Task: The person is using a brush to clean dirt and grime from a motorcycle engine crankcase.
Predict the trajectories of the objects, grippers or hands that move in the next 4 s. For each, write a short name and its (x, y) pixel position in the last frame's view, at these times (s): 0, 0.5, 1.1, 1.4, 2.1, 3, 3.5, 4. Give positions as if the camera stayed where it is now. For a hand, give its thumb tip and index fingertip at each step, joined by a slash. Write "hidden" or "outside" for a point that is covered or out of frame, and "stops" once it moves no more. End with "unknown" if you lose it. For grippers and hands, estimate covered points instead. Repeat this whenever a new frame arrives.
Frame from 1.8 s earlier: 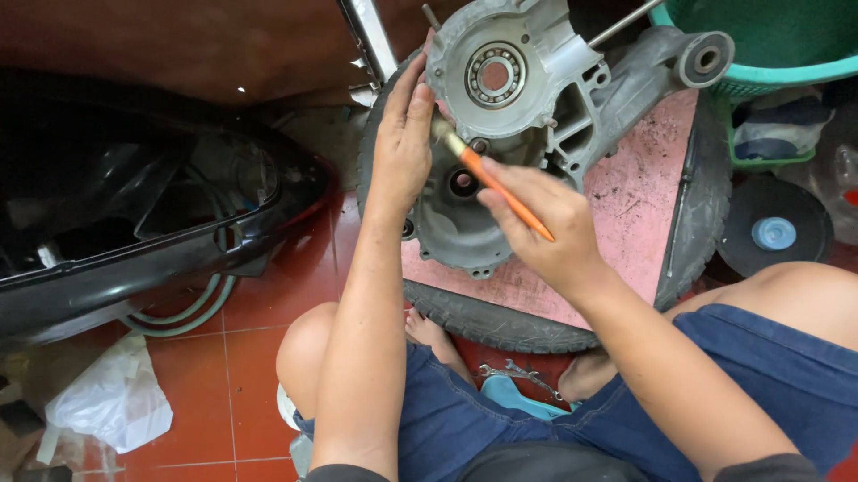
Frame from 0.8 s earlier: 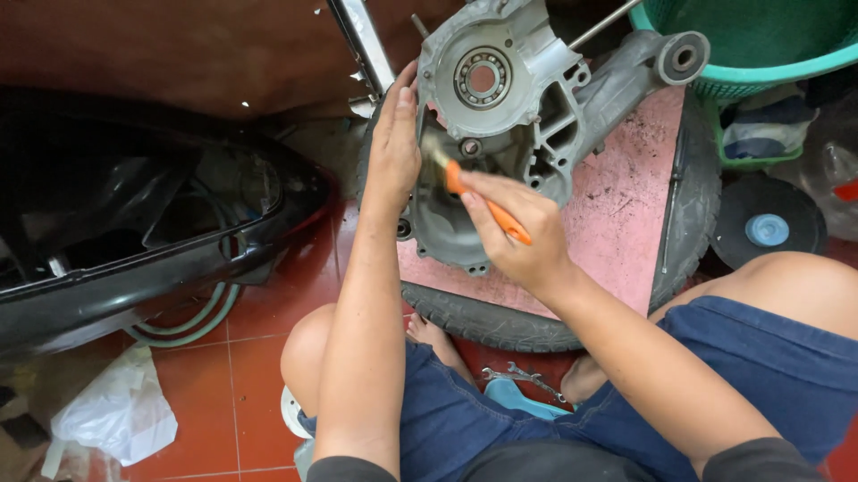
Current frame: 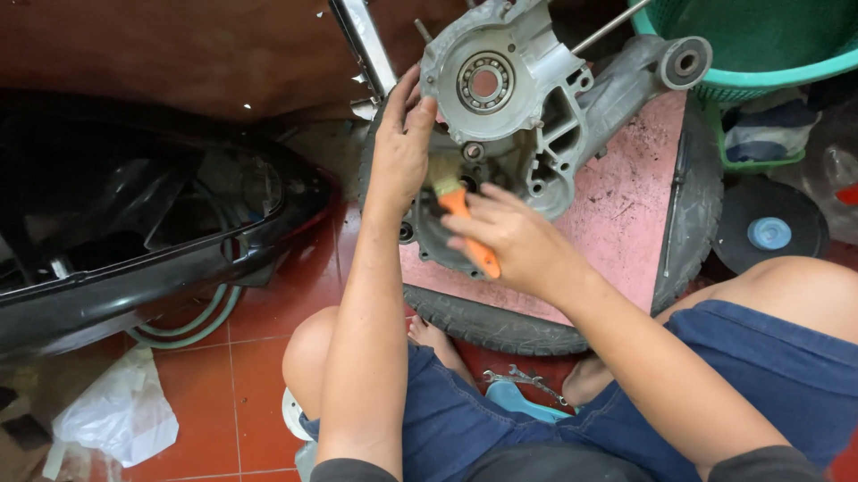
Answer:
orange-handled paintbrush: (463, 218) (467, 217) (472, 215) (485, 204) (478, 226) (472, 217) stops
right hand: (451, 249)/(445, 221) (452, 237)/(451, 217) (461, 228)/(452, 209) (472, 213)/(464, 195) (469, 232)/(458, 228) (462, 228)/(451, 219) (465, 221)/(455, 212) (462, 221)/(452, 210)

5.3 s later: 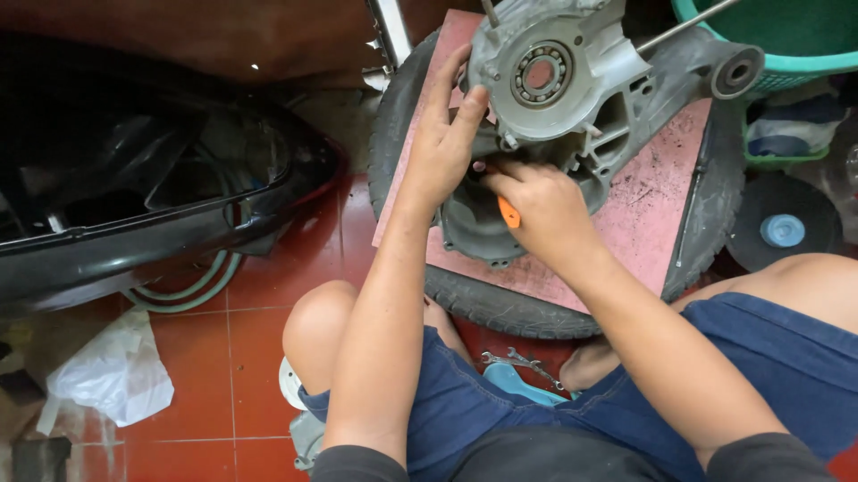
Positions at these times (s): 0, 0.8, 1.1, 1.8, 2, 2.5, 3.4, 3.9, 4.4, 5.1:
orange-handled paintbrush: (503, 194) (517, 240) (526, 249) (557, 248) (566, 255) (574, 266) (570, 284) (545, 288) (578, 270) (562, 288)
grey metal engine crankcase: (550, 130) (584, 162) (607, 181) (633, 197) (635, 197) (635, 194) (606, 193) (610, 196) (610, 194) (621, 190)
left hand: (481, 90)/(470, 47) (521, 144)/(504, 88) (556, 186)/(540, 128) (590, 211)/(581, 152) (610, 230)/(599, 162) (563, 217)/(549, 161) (460, 252)/(442, 236) (468, 256)/(466, 235) (489, 249)/(478, 239) (575, 255)/(543, 190)
right hand: (507, 198)/(481, 177) (515, 248)/(495, 236) (531, 248)/(521, 245) (535, 264)/(528, 267) (558, 261)/(550, 248) (557, 270)/(547, 256) (549, 290)/(544, 282) (526, 292)/(524, 285) (563, 265)/(559, 258) (565, 295)/(555, 287)

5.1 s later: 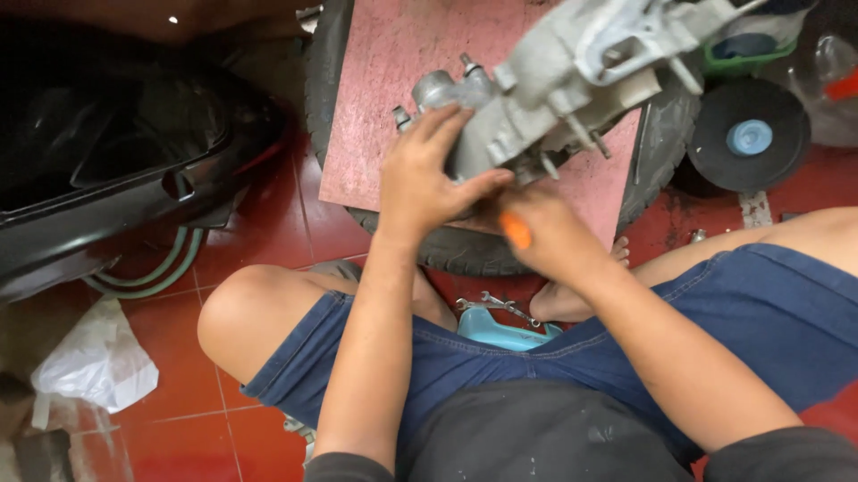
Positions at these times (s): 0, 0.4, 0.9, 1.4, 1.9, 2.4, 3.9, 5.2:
orange-handled paintbrush: (509, 218) (490, 222) (504, 183) (494, 199) (520, 166) (509, 184) (552, 195) (492, 195)
grey metal engine crankcase: (550, 96) (528, 97) (525, 98) (530, 96) (531, 90) (535, 96) (538, 90) (534, 88)
left hand: (508, 176)/(471, 110) (455, 143)/(437, 98) (456, 145)/(436, 106) (392, 114)/(422, 105) (418, 112)/(432, 114) (428, 116)/(434, 112) (486, 172)/(445, 115) (476, 163)/(439, 110)
right hand: (513, 225)/(502, 219) (475, 230)/(471, 219) (494, 194)/(487, 182) (470, 205)/(462, 205) (502, 163)/(497, 158) (489, 189)/(490, 186) (551, 213)/(538, 185) (483, 191)/(487, 191)

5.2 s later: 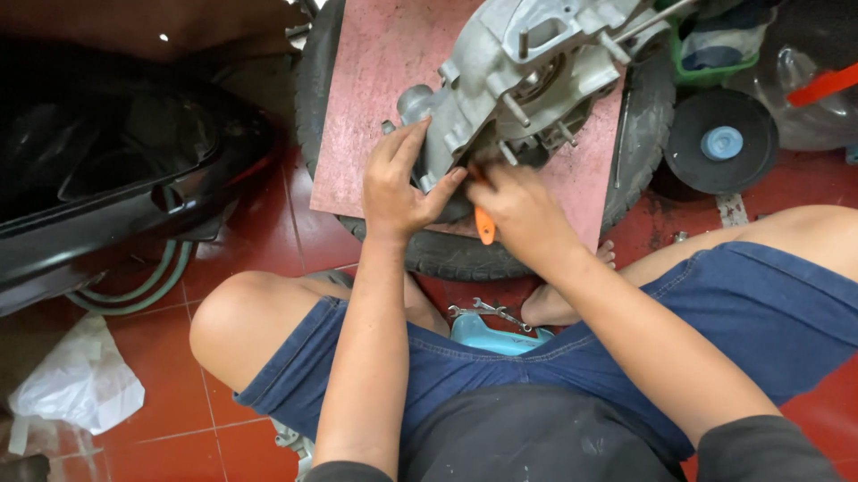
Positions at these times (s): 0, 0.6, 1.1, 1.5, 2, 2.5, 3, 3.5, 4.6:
orange-handled paintbrush: (481, 201) (465, 216) (483, 224) (476, 219) (476, 219) (488, 224) (501, 187) (485, 197) (563, 207)
left hand: (465, 168)/(429, 119) (466, 168)/(429, 119) (466, 168)/(428, 119) (465, 169)/(427, 120) (465, 169)/(429, 121) (467, 169)/(430, 120) (465, 170)/(429, 119) (448, 163)/(429, 123) (468, 170)/(429, 123)
right hand: (473, 197)/(476, 196) (459, 212)/(459, 210) (491, 233)/(482, 230) (477, 221)/(463, 211) (467, 234)/(458, 225) (474, 233)/(467, 228) (474, 189)/(474, 183) (456, 204)/(453, 200) (514, 222)/(501, 218)

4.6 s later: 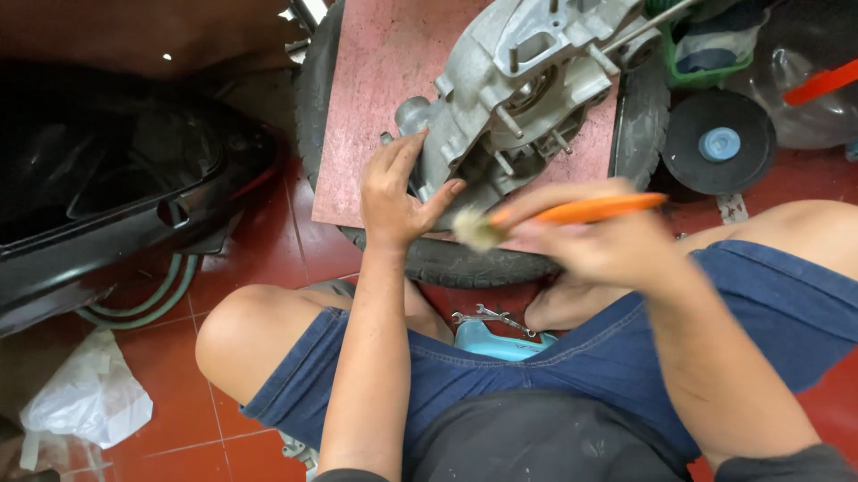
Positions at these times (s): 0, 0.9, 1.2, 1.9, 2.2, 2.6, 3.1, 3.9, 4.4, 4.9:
orange-handled paintbrush: (556, 214) (610, 144) (616, 136) (627, 51) (635, 44) (624, 34) (631, 43) outside (529, 79) (521, 110)
grey metal engine crankcase: (513, 111) (513, 115) (513, 114) (507, 108) (510, 110) (515, 135) (528, 180) (514, 137) (508, 129) (509, 130)
left hand: (464, 179)/(425, 134) (457, 180)/(424, 134) (458, 180)/(424, 133) (435, 195)/(420, 134) (444, 188)/(422, 133) (420, 201)/(407, 151) (423, 210)/(435, 196) (423, 36)/(443, 16) (433, 66)/(451, 40) (436, 62)/(442, 28)
right hand: (509, 230)/(496, 226) (573, 139)/(571, 126) (581, 131)/(575, 123) (627, 36)/outside (621, 29)/outside (602, 12)/outside (610, 15)/outside outside (497, 106)/(490, 74) (502, 97)/(479, 78)

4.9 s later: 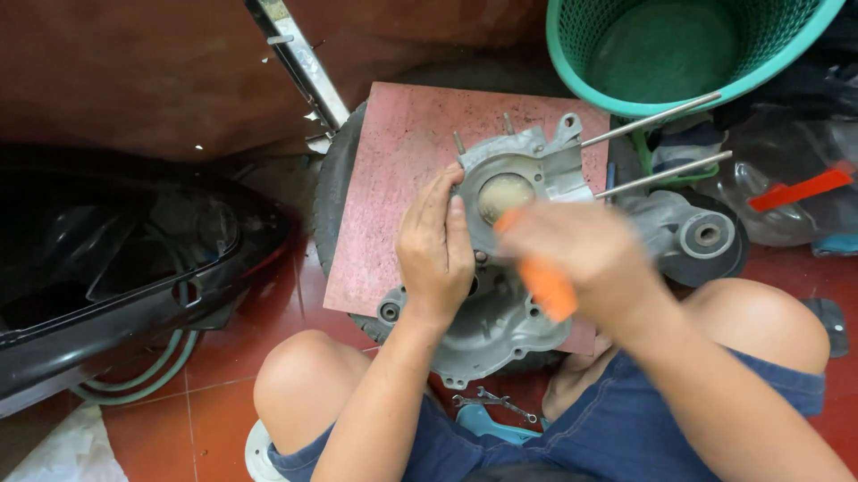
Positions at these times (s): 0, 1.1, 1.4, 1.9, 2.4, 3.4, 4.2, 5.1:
orange-handled paintbrush: (528, 249) (532, 265) (541, 238) (570, 231) (603, 209) (647, 189) (624, 204) (633, 209)
right hand: (512, 238)/(493, 221) (511, 276)/(495, 261) (550, 233)/(517, 219) (584, 234)/(566, 235) (571, 220)/(569, 204) (605, 199)/(598, 186) (587, 220)/(583, 201) (586, 226)/(578, 206)

